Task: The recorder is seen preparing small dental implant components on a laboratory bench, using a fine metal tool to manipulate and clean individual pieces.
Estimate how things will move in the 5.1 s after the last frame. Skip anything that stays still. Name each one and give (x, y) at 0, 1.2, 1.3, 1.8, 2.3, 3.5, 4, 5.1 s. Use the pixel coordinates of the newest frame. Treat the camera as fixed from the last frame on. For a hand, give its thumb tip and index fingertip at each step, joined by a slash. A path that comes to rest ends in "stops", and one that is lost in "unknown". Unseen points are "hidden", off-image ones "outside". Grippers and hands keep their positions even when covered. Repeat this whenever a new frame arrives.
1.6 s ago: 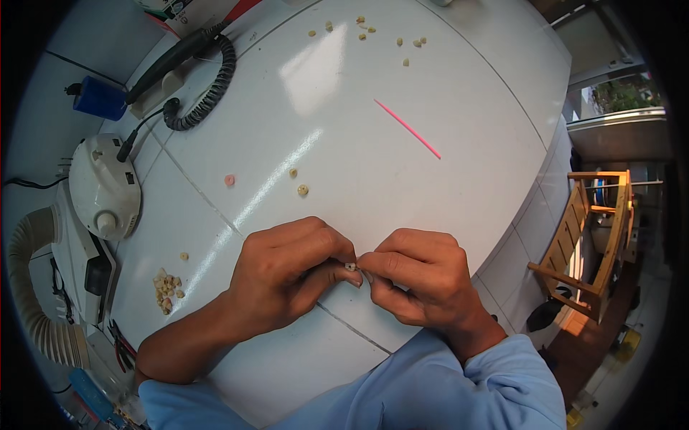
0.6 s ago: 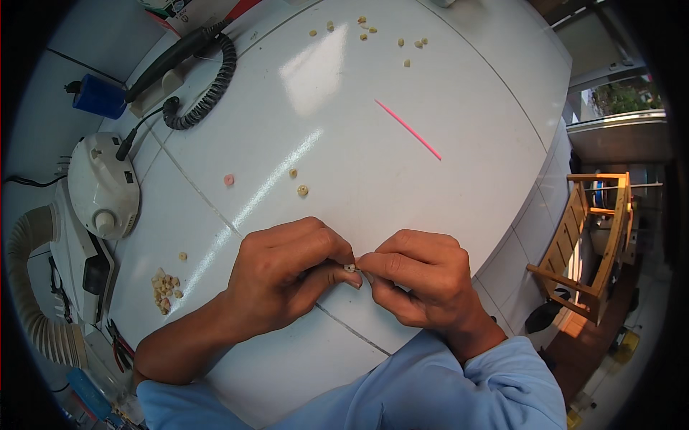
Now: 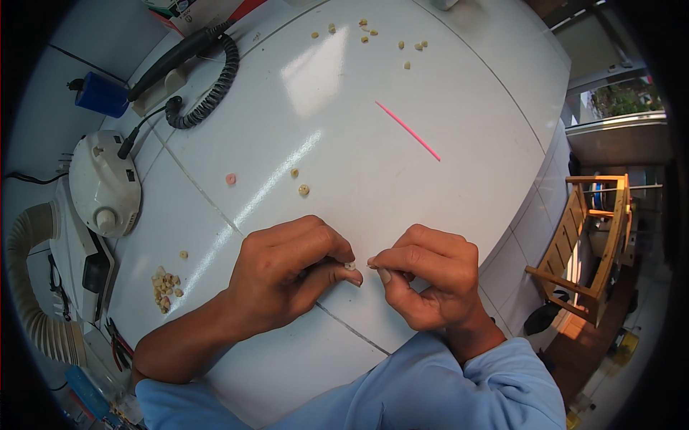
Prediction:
small white tooth-shaped dental piece: (350, 266) (304, 183) (303, 184) stops
fine metal needle tool: (371, 267) (322, 167) (321, 172) (314, 177) stops
left hand: (353, 277)/(340, 262) (303, 196)/(295, 181) (304, 197)/(295, 181) (299, 197)/(297, 177) (295, 197)/(299, 178) (294, 201)/(292, 183) (304, 197)/(293, 183) (295, 200)/(295, 186)
right hand: (388, 272)/(377, 264) (342, 164)/(336, 159) (342, 170)/(337, 165) (337, 175)/(327, 166) (336, 176)/(332, 172) (328, 178)/(317, 174) (333, 175)/(329, 174) (339, 178)/(328, 174)

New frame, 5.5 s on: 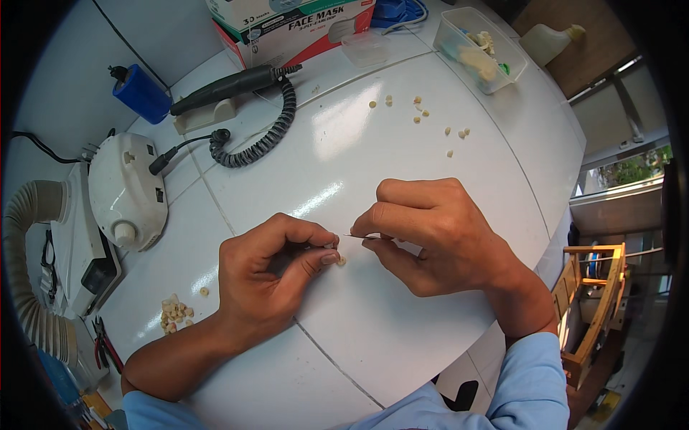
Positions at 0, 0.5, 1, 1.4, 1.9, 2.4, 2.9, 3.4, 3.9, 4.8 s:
fine metal needle tool: (360, 236) (353, 252) (356, 248) (355, 244) (354, 237) (352, 245) stops
left hand: (321, 255)/(325, 239) (327, 260)/(331, 247) (329, 259)/(326, 248) (329, 257)/(330, 245) (334, 250)/(331, 239) (332, 252)/(325, 237) (331, 251)/(326, 237) (335, 254)/(332, 239) (326, 258)/(328, 243) (335, 260)/(327, 245)
right hand: (380, 239)/(375, 235) (372, 250)/(375, 249) (379, 248)/(381, 247) (378, 242)/(382, 240) (383, 235)/(372, 234) (379, 241)/(391, 245) (382, 242)/(392, 244) (380, 243)/(386, 244) (375, 250)/(375, 248) (378, 240)/(379, 243)

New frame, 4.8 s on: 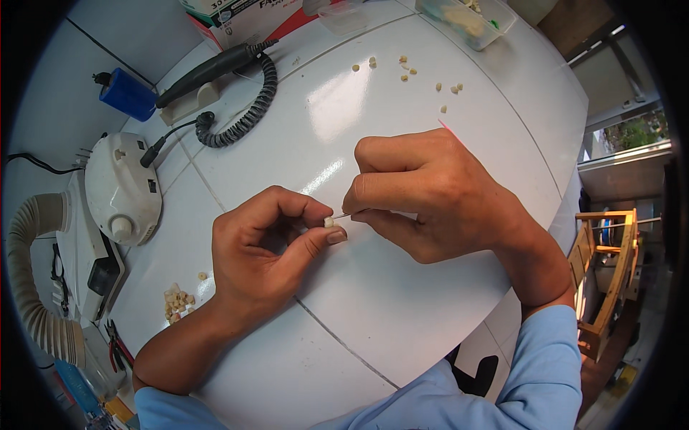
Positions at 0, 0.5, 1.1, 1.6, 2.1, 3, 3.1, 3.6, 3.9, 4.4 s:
fine metal needle tool: (342, 216) (341, 221) (340, 221) hidden hidden (342, 231) stops
right hand: (373, 205)/(373, 207) (368, 213)/(367, 215) (370, 215)/(365, 216) (369, 223)/(363, 225) (370, 221)/(356, 220) (372, 224)/(357, 224) (375, 226)/(356, 226) (361, 215)/(366, 215) (365, 220)/(367, 220) (364, 228)/(354, 229)

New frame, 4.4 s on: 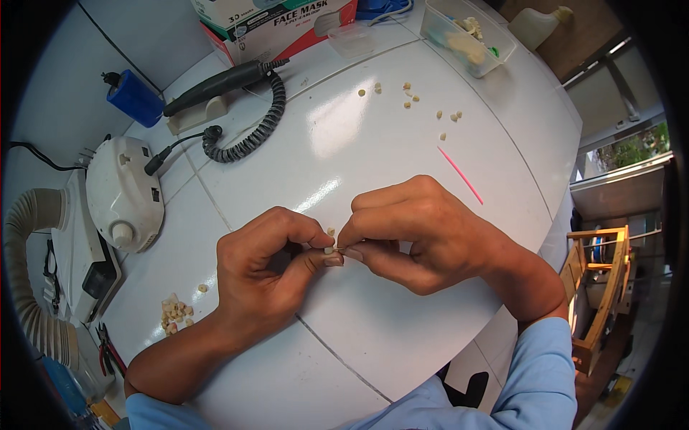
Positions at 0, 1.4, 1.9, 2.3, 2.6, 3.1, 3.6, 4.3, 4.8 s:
fine metal needle tool: (339, 249) (345, 235) (345, 237) (345, 244) (346, 240) (347, 248) (345, 238) (347, 241) (346, 230)
left hand: (328, 251)/(323, 247) (332, 249)/(326, 232) (332, 254)/(329, 236) (332, 256)/(326, 242) (333, 255)/(327, 241) (332, 258)/(325, 248) (327, 250)/(327, 238) stops
right hand: (364, 249)/(354, 250) (368, 235)/(368, 232) (364, 236)/(365, 231) (370, 241)/(372, 241) (371, 238)/(371, 238) (366, 245)/(371, 246) (369, 235)/(371, 232) (367, 240)/(373, 236) (374, 227)/(372, 225)

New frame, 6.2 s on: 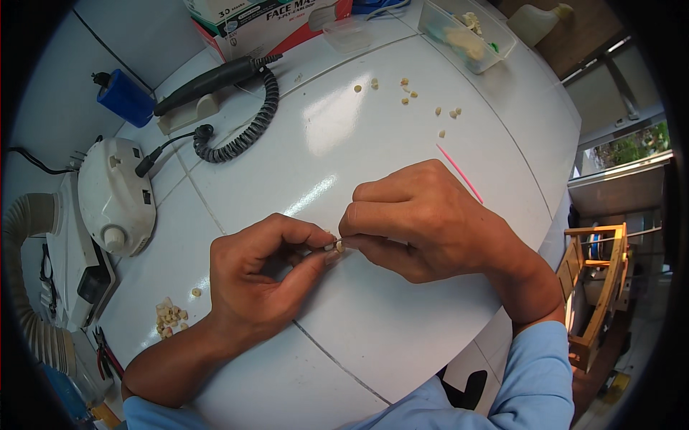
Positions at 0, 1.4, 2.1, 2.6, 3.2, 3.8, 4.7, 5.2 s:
fine metal needle tool: (340, 240) (337, 247) (342, 229) (343, 234) (339, 237) (337, 240) (334, 240) (325, 271)
left hand: (323, 254)/(322, 240) (326, 257)/(326, 247) (323, 253)/(319, 236) (321, 250)/(315, 231) (317, 254)/(316, 235) (320, 256)/(320, 242) (321, 253)/(316, 240) (315, 245)/(311, 230)
right hand: (358, 238)/(363, 234) (362, 250)/(363, 244) (376, 225)/(370, 228) (368, 233)/(376, 231) (364, 237)/(372, 233) (360, 243)/(370, 240) (360, 244)/(363, 235) (351, 258)/(358, 253)

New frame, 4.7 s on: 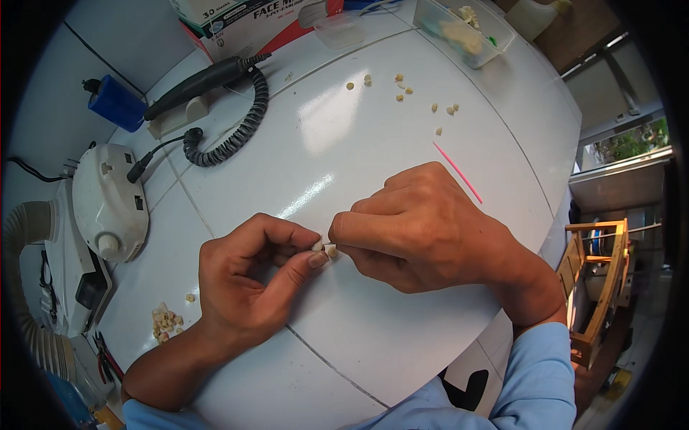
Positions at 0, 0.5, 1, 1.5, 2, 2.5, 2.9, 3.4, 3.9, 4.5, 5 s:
small white tooth-shaped dental piece: (317, 246) (312, 243) (305, 238) (312, 242) (319, 250) (317, 245) (309, 238) (307, 236) (299, 244) (300, 228) (305, 230)
fine metal needle tool: (327, 244) (318, 275) (330, 234) (324, 238) (328, 250) (326, 242) (323, 262) (332, 326) (341, 305) (351, 289) (344, 221)
small beige tooth-shaped dental piece: (331, 250) (331, 250) (331, 250) (331, 250) (331, 250) (331, 250) (325, 303) (305, 330) (313, 295) (322, 257) (320, 256)
left hand: (314, 257)/(309, 243) (308, 249)/(302, 234) (306, 246)/(301, 229) (310, 252)/(306, 233) (308, 259)/(312, 240) (314, 257)/(312, 239) (306, 252)/(303, 234) (294, 245)/(297, 231) (290, 250)/(286, 241) (292, 240)/(298, 219) (310, 243)/(300, 219)
right hand: (354, 247)/(357, 239) (345, 262)/(351, 256) (357, 237)/(370, 235) (353, 239)/(362, 233) (363, 248)/(347, 248) (356, 243)/(347, 240) (352, 264)/(345, 266) (362, 307)/(363, 304) (366, 302)/(363, 292) (371, 281)/(360, 276) (364, 213)/(363, 211)

